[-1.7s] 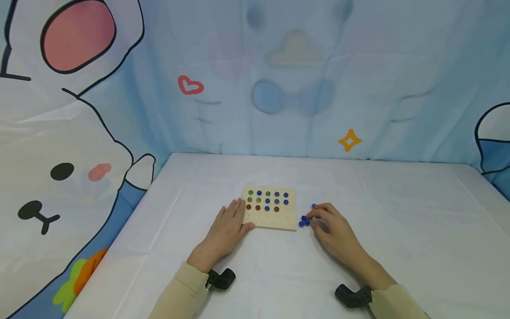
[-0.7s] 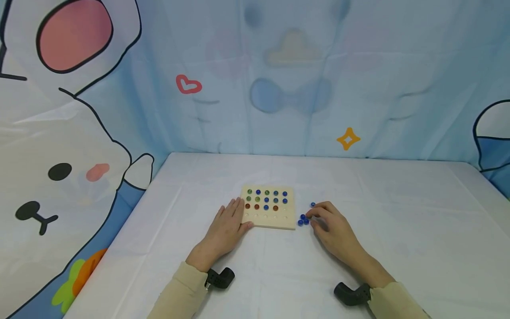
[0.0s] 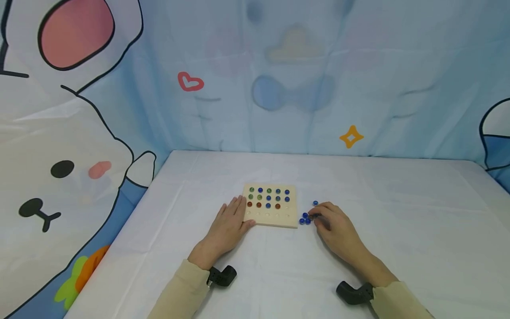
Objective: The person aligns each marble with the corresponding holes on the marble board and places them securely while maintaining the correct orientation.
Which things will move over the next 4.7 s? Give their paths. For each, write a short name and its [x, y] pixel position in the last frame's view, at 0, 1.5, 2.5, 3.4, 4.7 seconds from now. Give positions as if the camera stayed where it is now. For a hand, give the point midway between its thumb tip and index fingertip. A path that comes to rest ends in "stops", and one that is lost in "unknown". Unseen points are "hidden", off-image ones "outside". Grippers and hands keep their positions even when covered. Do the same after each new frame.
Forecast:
blue glass marble: [311, 216] [303, 208] [288, 206] stops
right hand: [324, 215] [313, 207] [299, 206] stops

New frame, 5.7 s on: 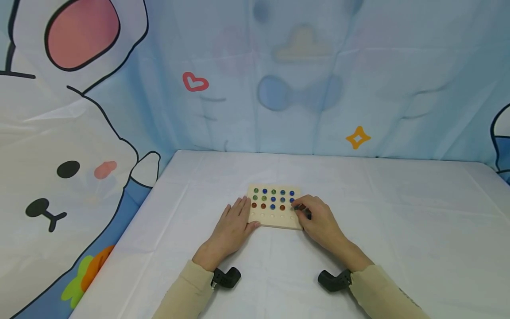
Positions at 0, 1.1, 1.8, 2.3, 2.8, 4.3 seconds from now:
blue glass marble: hidden hidden hidden [320, 205] [321, 207] [299, 206]
right hand: [308, 207] [308, 206] [322, 204] [340, 213] [332, 208] [310, 204]

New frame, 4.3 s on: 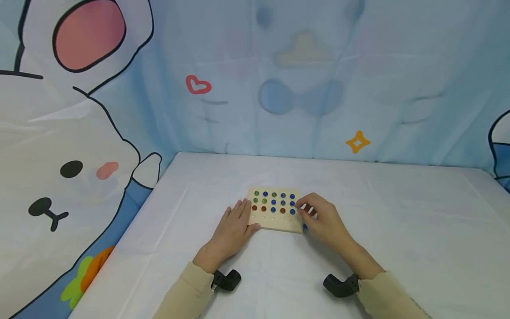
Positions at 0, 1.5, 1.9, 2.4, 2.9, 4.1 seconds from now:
blue glass marble: [300, 208] [255, 214] stops
right hand: [311, 207] [268, 214] [265, 212] [268, 213] [271, 215] [312, 216]

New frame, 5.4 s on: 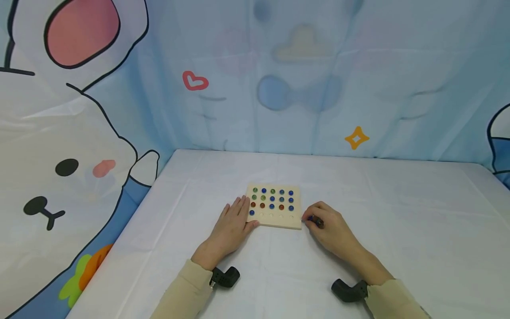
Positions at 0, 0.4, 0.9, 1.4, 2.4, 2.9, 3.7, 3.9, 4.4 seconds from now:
blue glass marble: [304, 222] [305, 220] [307, 217] [308, 214] [303, 213] [288, 213] [273, 215] [268, 214] [262, 213]
right hand: [318, 221] [319, 219] [319, 217] [320, 213] [313, 212] [299, 214] [283, 213] [279, 212] [274, 211]

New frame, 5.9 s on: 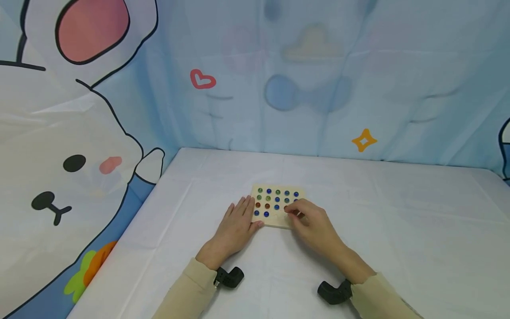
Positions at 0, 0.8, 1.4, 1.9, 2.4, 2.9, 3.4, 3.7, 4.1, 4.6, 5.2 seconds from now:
blue glass marble: hidden hidden [316, 216] [310, 223] [310, 227] [310, 228] [310, 224] [308, 216] [297, 211] [284, 213] [276, 215]
right hand: [300, 213] [316, 213] [328, 212] [325, 215] [322, 217] [322, 225] [322, 223] [320, 215] [309, 211] [295, 212] [287, 214]

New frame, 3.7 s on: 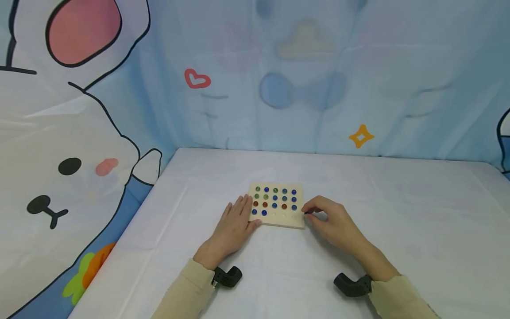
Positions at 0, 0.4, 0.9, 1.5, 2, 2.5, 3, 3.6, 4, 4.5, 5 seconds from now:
blue glass marble: [305, 214] [295, 210] [281, 212] [274, 213] stops
right hand: [317, 212] [306, 209] [293, 210] [284, 212] [286, 211] [290, 212] [296, 214] [296, 216] [299, 214] [318, 205] [338, 207]

